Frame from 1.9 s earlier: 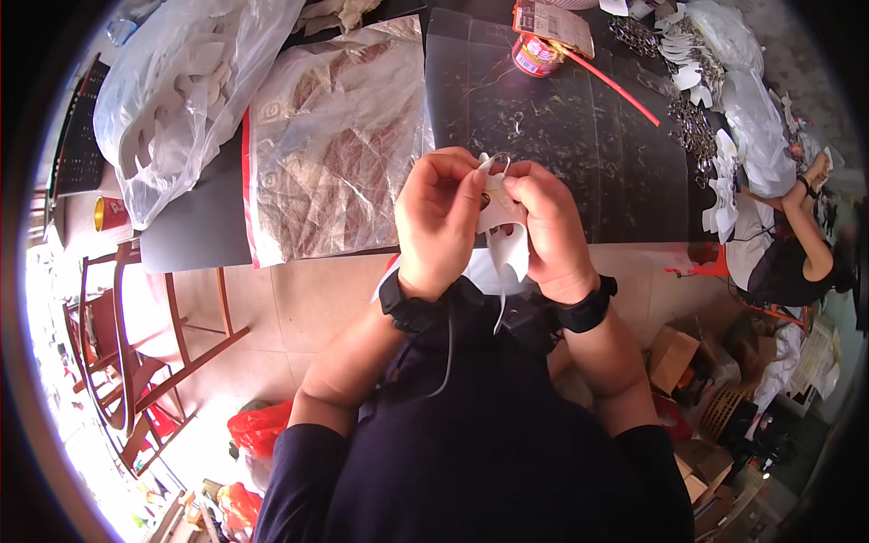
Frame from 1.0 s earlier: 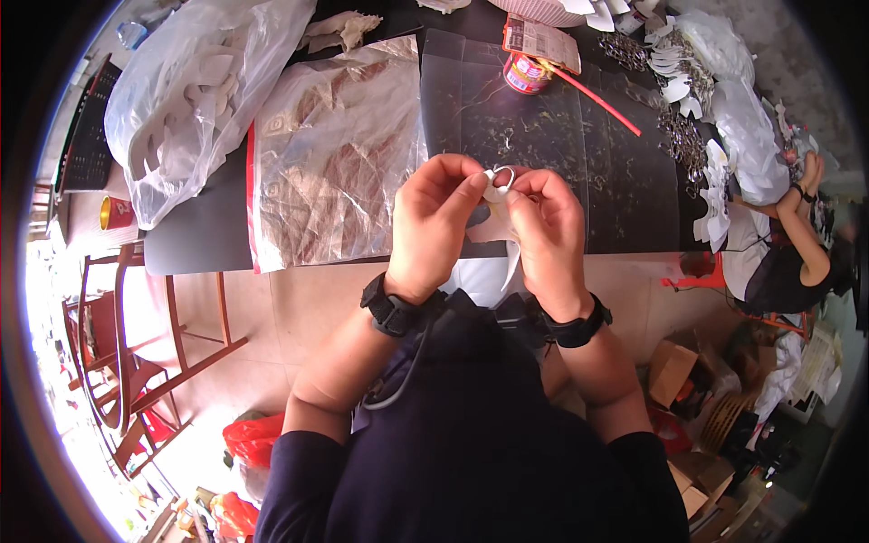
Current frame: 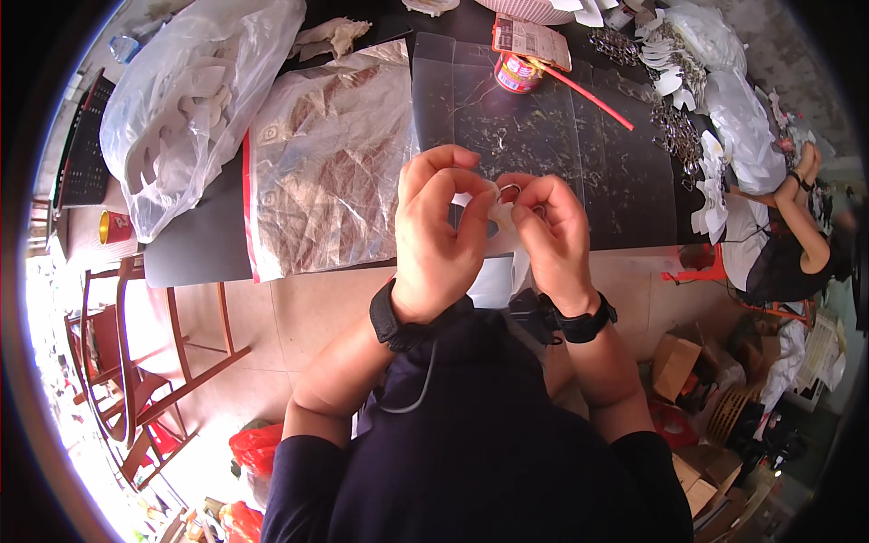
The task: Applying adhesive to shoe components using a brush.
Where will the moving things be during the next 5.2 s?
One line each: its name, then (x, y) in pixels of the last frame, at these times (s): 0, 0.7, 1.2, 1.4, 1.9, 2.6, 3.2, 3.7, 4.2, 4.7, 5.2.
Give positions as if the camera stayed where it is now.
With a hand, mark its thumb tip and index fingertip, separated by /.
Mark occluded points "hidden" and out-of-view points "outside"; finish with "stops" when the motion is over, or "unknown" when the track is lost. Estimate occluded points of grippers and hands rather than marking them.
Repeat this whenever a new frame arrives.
white shoe piece with metal loops: (502, 228) (497, 224) (499, 227) (499, 228) (497, 226) (469, 249) (474, 255) (478, 257) (480, 250) (475, 251) (481, 248)
left hand: (480, 192)/(478, 186) (473, 191)/(469, 188) (475, 196)/(467, 193) (476, 197)/(469, 194) (471, 199)/(444, 178) (449, 215)/(432, 196) (450, 216)/(435, 200) (452, 221)/(441, 205) (458, 218)/(438, 206) (450, 222)/(428, 208) (446, 215)/(444, 198)
right hand: (514, 206)/(517, 203) (511, 207)/(512, 202) (510, 208)/(512, 204) (507, 206)/(510, 203) (506, 206)/(508, 204) (495, 230)/(499, 231) (493, 227)/(492, 232) (498, 233)/(495, 234) (498, 230)/(494, 228) (489, 234)/(492, 237) (498, 235)/(501, 233)

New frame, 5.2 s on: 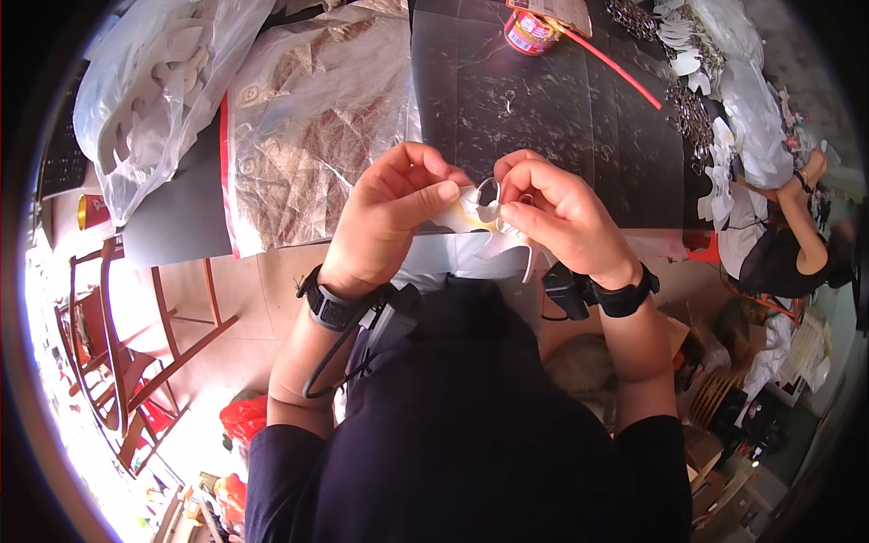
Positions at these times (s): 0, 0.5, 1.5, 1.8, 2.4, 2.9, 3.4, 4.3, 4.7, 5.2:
white shoe piece with metal loops: (486, 224) (501, 168) (485, 167) (476, 167) (475, 170) (474, 171) (475, 169) (480, 162) (484, 167) (477, 168)
left hand: (448, 185)/(446, 166) (401, 218)/(384, 173) (541, 177)/(541, 165) (536, 176)/(533, 168) (533, 175)/(533, 172) (534, 175)/(533, 169) (536, 173)/(548, 169) stops
right hand: (505, 210)/(509, 208) (550, 170)/(536, 162) (564, 175)/(560, 169) (560, 174)/(560, 167) (560, 175)/(563, 163) (561, 171)/(565, 157) (558, 165)/(567, 166) (560, 166)/(571, 154) stops

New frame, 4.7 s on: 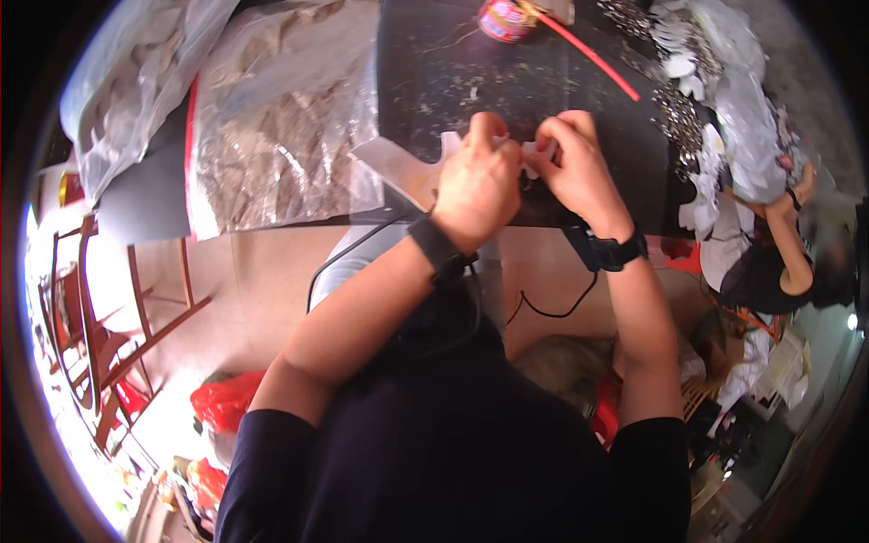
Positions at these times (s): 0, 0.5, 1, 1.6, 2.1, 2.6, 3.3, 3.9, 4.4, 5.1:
white shoe piece with metal loops: (445, 156) (437, 157) (441, 153) (441, 153) (441, 153) (442, 152) (441, 152) (464, 159) stops
right hand: (531, 156)/(543, 144) (526, 158)/(544, 141) (529, 159)/(542, 139) (524, 156)/(539, 143) (546, 189)/(529, 173) (545, 191)/(527, 167) (525, 199)/(514, 156) (526, 194)/(502, 157) (542, 186)/(529, 146) (558, 176)/(556, 136)

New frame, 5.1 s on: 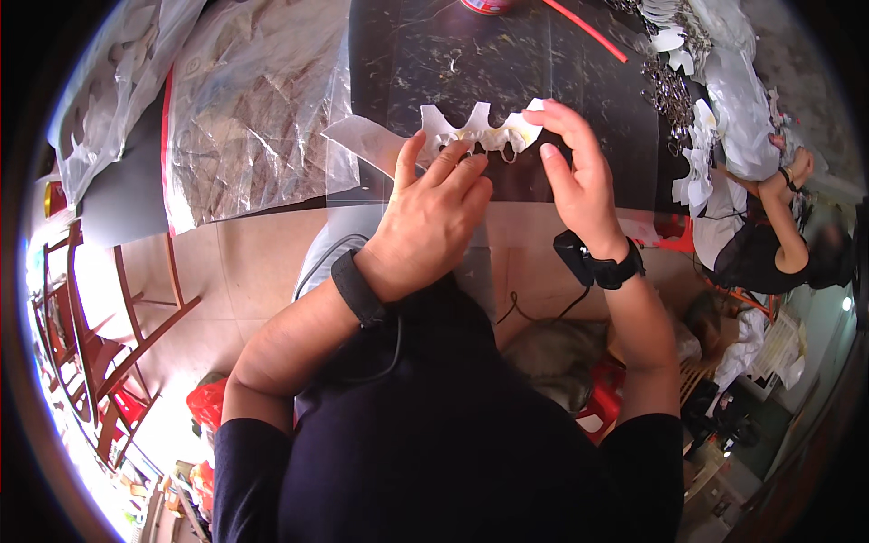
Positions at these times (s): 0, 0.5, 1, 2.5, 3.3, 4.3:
left hand: (462, 220)/(482, 186) (463, 222)/(480, 191) (458, 241)/(475, 217) (436, 212)/(444, 183) stops
right hand: (547, 150)/(543, 109) (511, 179)/(493, 148) (536, 157)/(526, 125) (457, 129)/(458, 128) (463, 130)/(465, 115) (475, 121)/(475, 115)

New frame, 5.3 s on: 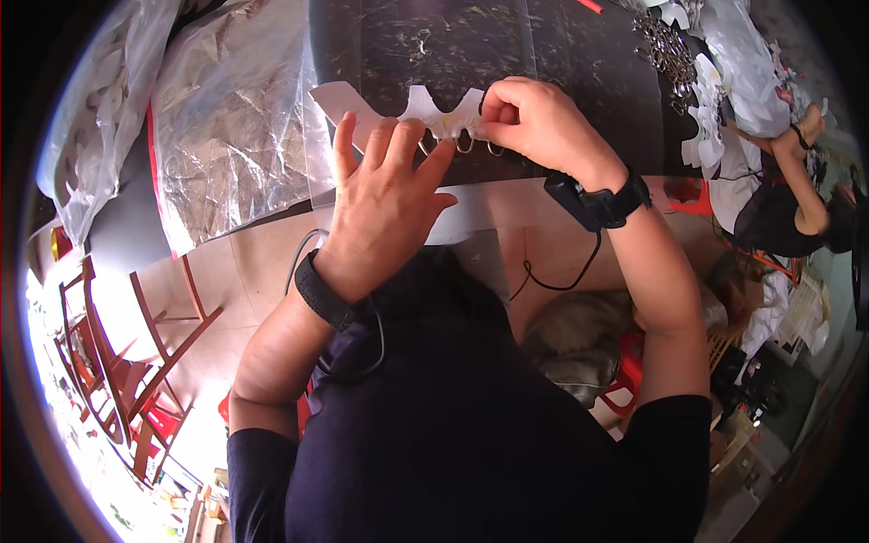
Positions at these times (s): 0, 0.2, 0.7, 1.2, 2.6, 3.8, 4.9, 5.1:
white shoe piece with metal loops: (432, 117) (427, 115) (430, 121) (477, 119) (408, 187) (437, 162) (425, 140) (432, 147)
left hand: (438, 198)/(452, 144) (441, 202)/(450, 148) (479, 246)/(488, 218) (457, 210)/(448, 179) (407, 197)/(373, 152) (417, 192)/(384, 152) (406, 185)/(381, 149) (399, 179)/(379, 150)
right hand: (487, 127)/(493, 118) (503, 120)/(496, 114) (512, 139)/(513, 113) (494, 179)/(496, 177) (422, 187)/(391, 141) (430, 166)/(404, 148) (435, 175)/(416, 146) (430, 179)/(415, 152)

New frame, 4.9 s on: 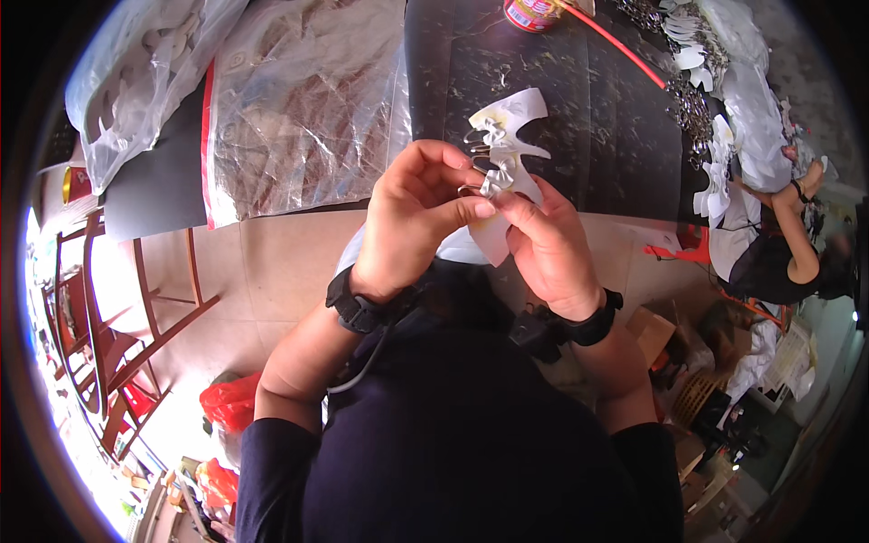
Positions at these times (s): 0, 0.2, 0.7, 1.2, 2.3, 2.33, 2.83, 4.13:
left hand: (485, 199)/(466, 163) (476, 193)/(460, 164) (476, 183)/(460, 160) (480, 195)/(460, 164) (490, 198)/(471, 175) (490, 198)/(471, 175) (488, 198)/(461, 178) (486, 184)/(468, 173)
right hand: (510, 195)/(489, 167) (502, 198)/(487, 172) (501, 196)/(489, 168) (528, 202)/(546, 177) (517, 201)/(526, 192) (516, 201)/(525, 192) (513, 203)/(524, 195) (506, 205)/(519, 197)

